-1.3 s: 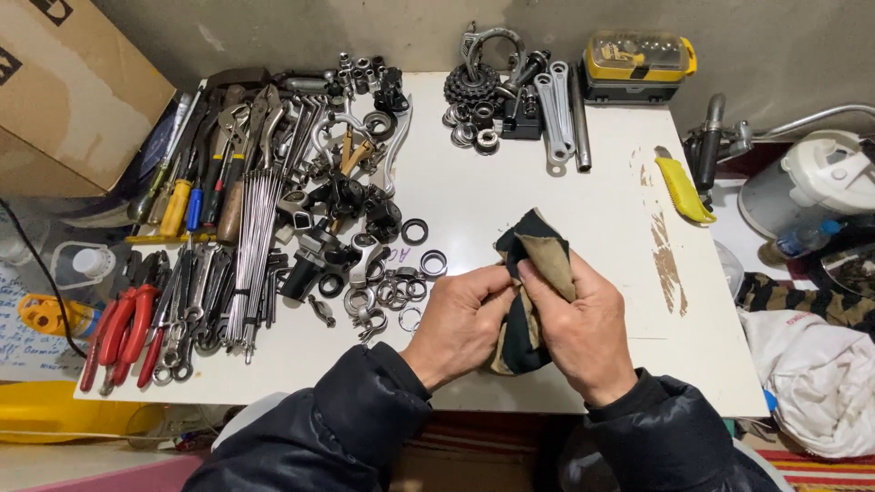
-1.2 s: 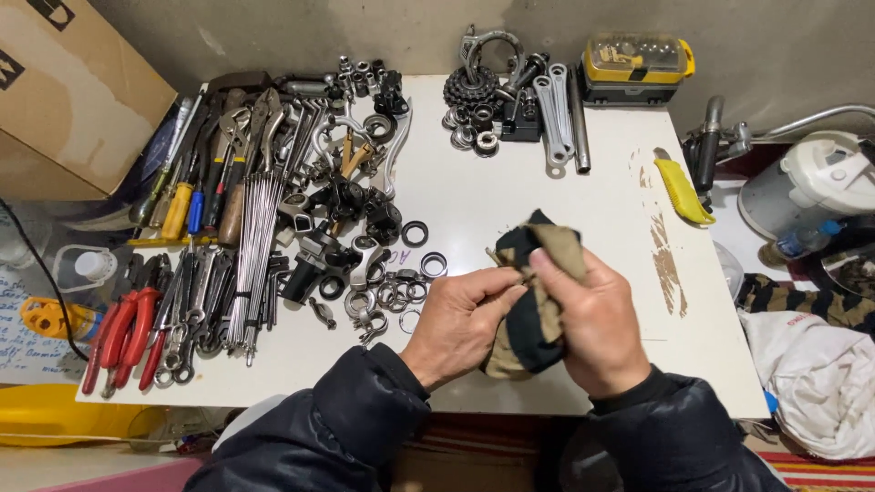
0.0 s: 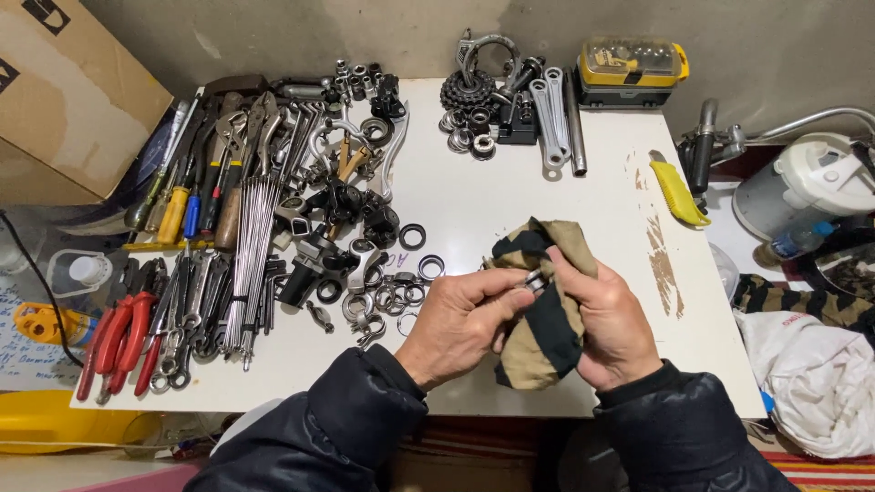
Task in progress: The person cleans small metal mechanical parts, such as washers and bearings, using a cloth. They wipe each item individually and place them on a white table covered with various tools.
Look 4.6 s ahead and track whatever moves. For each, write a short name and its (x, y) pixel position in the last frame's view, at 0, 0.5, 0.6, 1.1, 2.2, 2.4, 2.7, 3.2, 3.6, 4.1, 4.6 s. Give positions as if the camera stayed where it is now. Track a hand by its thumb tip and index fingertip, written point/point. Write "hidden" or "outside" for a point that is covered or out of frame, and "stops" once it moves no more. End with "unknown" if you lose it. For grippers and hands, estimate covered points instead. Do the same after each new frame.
black and tan camouflage cloth: (543, 306) (549, 311) (550, 309) (536, 299) (547, 302) (529, 292) (544, 304) (535, 303) (533, 300) (531, 294) (535, 281)
left hand: (527, 291)/(540, 285) (528, 297)/(539, 302) (532, 292)/(545, 292) (524, 293)/(531, 302) (532, 285)/(544, 278) (512, 285)/(525, 299) (535, 292)/(546, 297) (523, 299)/(536, 305) (516, 302)/(525, 312) (515, 302)/(505, 322) (532, 301)/(539, 316)
right hand: (531, 240)/(521, 246) (531, 270)/(524, 243) (538, 262)/(528, 235) (531, 284)/(522, 246) (550, 242)/(531, 228) (534, 290)/(522, 265) (539, 264)/(532, 234) (529, 261)/(524, 242) (533, 275)/(525, 262) (531, 278)/(524, 274) (543, 272)/(537, 258)

